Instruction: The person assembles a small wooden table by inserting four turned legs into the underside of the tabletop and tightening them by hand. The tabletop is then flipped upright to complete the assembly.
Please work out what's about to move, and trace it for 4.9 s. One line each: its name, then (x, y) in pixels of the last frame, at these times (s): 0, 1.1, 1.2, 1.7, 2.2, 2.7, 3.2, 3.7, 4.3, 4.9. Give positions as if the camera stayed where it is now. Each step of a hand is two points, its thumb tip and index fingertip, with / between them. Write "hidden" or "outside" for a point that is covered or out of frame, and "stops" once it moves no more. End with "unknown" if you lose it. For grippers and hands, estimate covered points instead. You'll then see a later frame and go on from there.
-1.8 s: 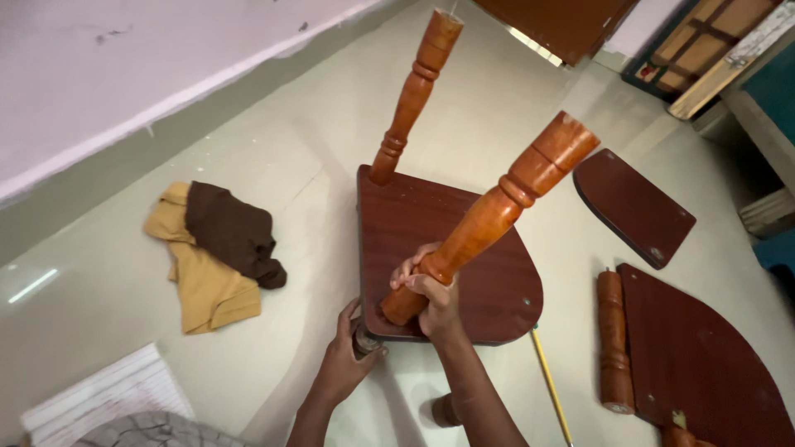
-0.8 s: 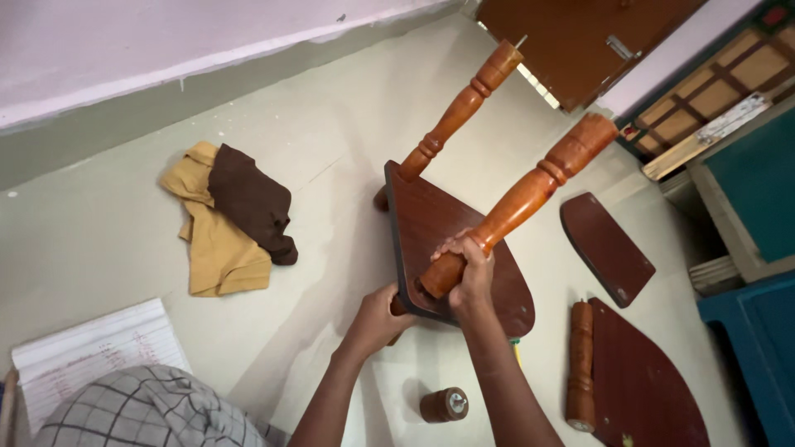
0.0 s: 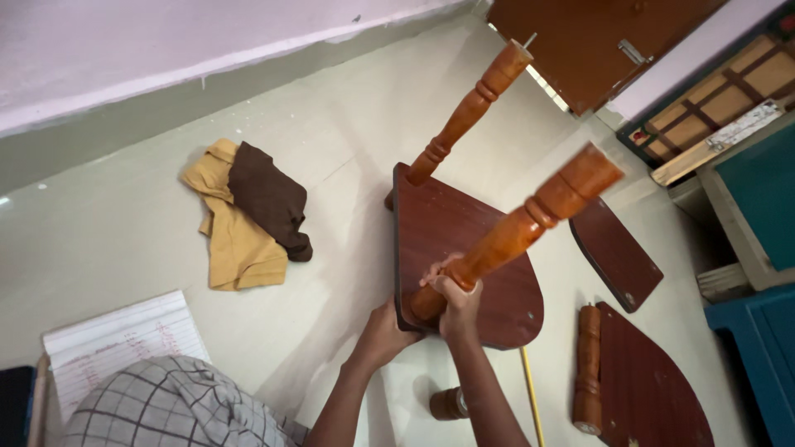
turned wooden table leg: (512, 236) (491, 248) (495, 250) (512, 269) (517, 274) (527, 236) (559, 270) (577, 282) (548, 274) (546, 272)
short round wooden foot: hidden (388, 326) (388, 325) (388, 324) (394, 330) (400, 337) hidden hidden hidden hidden
left hand: (429, 334)/(414, 296) (409, 344)/(405, 307) (412, 342)/(406, 306) (409, 346)/(403, 310) (418, 337)/(407, 302) (418, 342)/(412, 309) (418, 339)/(403, 313) (409, 342)/(400, 308) (398, 349)/(393, 322) (404, 342)/(401, 321)
right hand: (439, 283)/(447, 261) (427, 295)/(435, 272) (426, 294)/(435, 273) (425, 304)/(439, 284) (431, 295)/(447, 281) (456, 285)/(459, 264) (517, 286)/(512, 275) (513, 301)/(515, 289) (498, 297)/(497, 286) (496, 298)/(495, 287)

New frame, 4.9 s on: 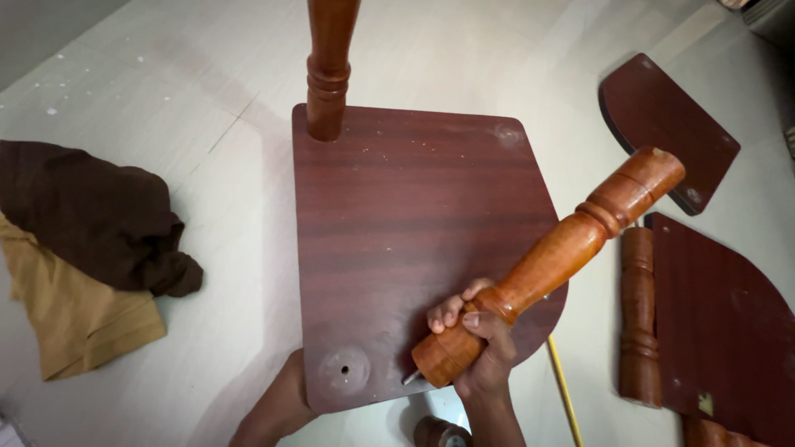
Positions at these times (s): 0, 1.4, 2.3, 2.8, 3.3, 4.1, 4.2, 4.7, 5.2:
turned wooden table leg: (551, 261) (548, 281) (545, 281) (548, 283) (552, 290) (550, 288) (550, 288) (563, 294) (551, 303)
dark red wooden tabletop with one leg attached: (420, 248) (409, 246) (409, 244) (410, 241) (408, 242) (406, 241) (408, 242) (380, 238) (344, 255)
left hand: (354, 391)/(352, 349) (357, 390)/(356, 348) (356, 393)/(356, 348) (355, 394)/(357, 349) (356, 397)/(359, 349) (355, 401)/(359, 350) (355, 401)/(359, 350) (320, 412)/(333, 354) (338, 409)/(339, 341)
right hand: (472, 321)/(471, 297) (420, 337)/(434, 304) (415, 335)/(430, 306) (414, 340)/(432, 308) (418, 347)/(435, 312) (424, 347)/(439, 311) (425, 348)/(440, 311) (434, 349)/(449, 313) (425, 351)/(441, 316)

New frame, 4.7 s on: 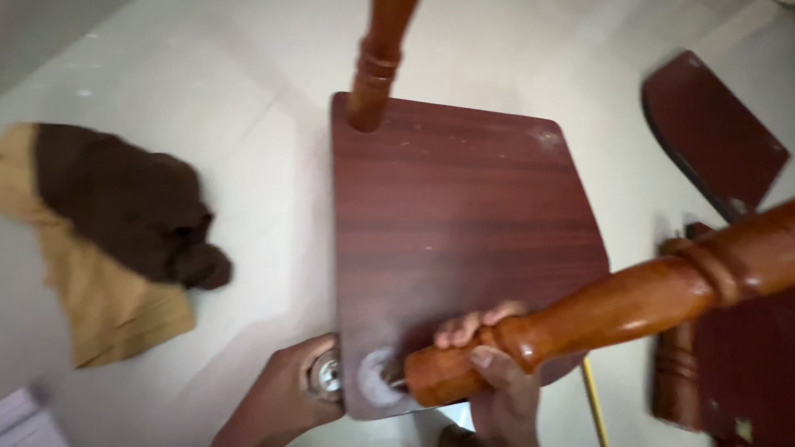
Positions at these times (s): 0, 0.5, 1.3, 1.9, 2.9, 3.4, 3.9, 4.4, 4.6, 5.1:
turned wooden table leg: (621, 308) (610, 317) (608, 318) (606, 326) (501, 325) (442, 341) (446, 412) outside outside outside
dark red wooden tabletop with one leg attached: (462, 248) (426, 264) (454, 246) (452, 245) (466, 334) outside outside outside outside outside
short round wooden foot: (328, 375) (328, 374) hidden hidden hidden hidden hidden hidden (345, 394) (346, 376)
left hand: (352, 410)/(363, 351) (372, 409)/(370, 339) (393, 393)/(386, 343) (388, 388)/(382, 335) (379, 388)/(360, 319) (396, 406)/(366, 330) (406, 418)/(372, 332) (395, 420)/(341, 313) (372, 431)/(353, 326) (374, 384)/(357, 332)
right hand: (477, 355)/(491, 319) (468, 358)/(484, 321) (459, 355)/(475, 319) (438, 360)/(463, 325) (363, 357)/(383, 349) outside/(524, 329) outside unknown

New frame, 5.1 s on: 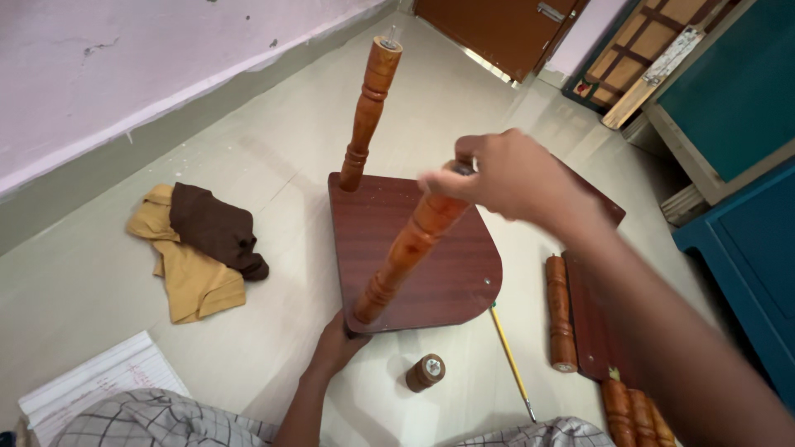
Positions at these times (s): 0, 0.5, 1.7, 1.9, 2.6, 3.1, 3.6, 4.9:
turned wooden table leg: (407, 251) (414, 249) (415, 246) (414, 248) (417, 243) (413, 240) (412, 242) (421, 259)
right hand: (442, 189)/(467, 184) (430, 207)/(438, 187) (416, 180)/(418, 158) (439, 213)/(437, 189) (417, 189)/(437, 181) (406, 160)/(427, 147) (405, 252)/(384, 225) (396, 299)/(389, 270)

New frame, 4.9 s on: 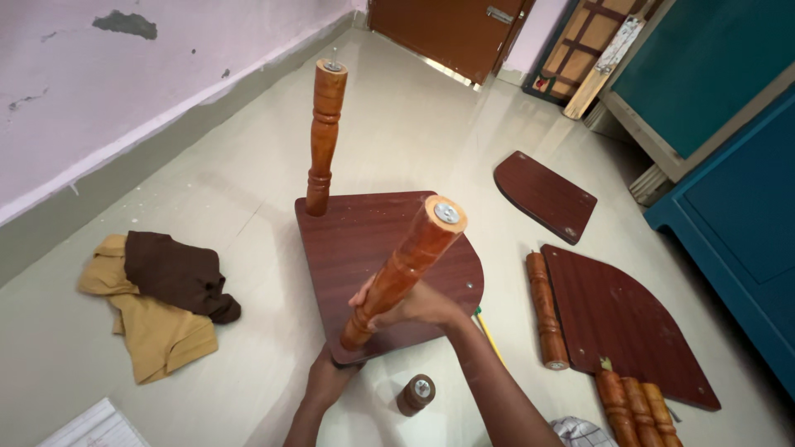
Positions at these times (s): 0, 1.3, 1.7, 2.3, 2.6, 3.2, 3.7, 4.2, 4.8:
turned wooden table leg: (394, 281) (391, 269) (375, 267) (371, 257) (376, 267) (375, 261) (371, 264) (369, 263) (378, 265)
short round wooden foot: (342, 364) (344, 362) (325, 355) (328, 353) stops
left hand: (365, 359)/(345, 339) (371, 357)/(353, 330) (350, 353)/(334, 327) (361, 350)/(335, 327) (349, 349)/(330, 319) (350, 348)/(335, 327) stops
right hand: (373, 326)/(363, 296) (365, 329)/(363, 297) (334, 313)/(357, 289) (352, 318)/(343, 284) (334, 309)/(353, 283) (339, 302)/(355, 281) (370, 297)/(357, 257) (352, 316)/(343, 284) (346, 313)/(347, 282)

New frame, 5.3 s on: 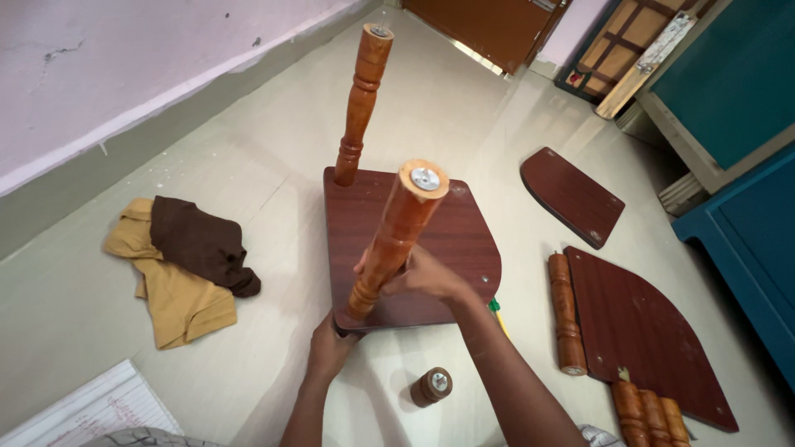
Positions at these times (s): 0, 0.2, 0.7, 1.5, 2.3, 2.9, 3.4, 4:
left hand: (362, 331)/(351, 309) (367, 329)/(353, 308) (369, 328)/(355, 308) (368, 329)/(355, 309) (369, 328)/(354, 305) (369, 328)/(356, 306) (372, 330)/(358, 305) (374, 322)/(373, 314)
right hand: (382, 297)/(367, 264) (363, 291)/(371, 264) (370, 290)/(374, 252) (356, 283)/(370, 263) (376, 299)/(366, 268) (374, 305)/(360, 275) (350, 294)/(362, 270) (354, 254)/(374, 249)

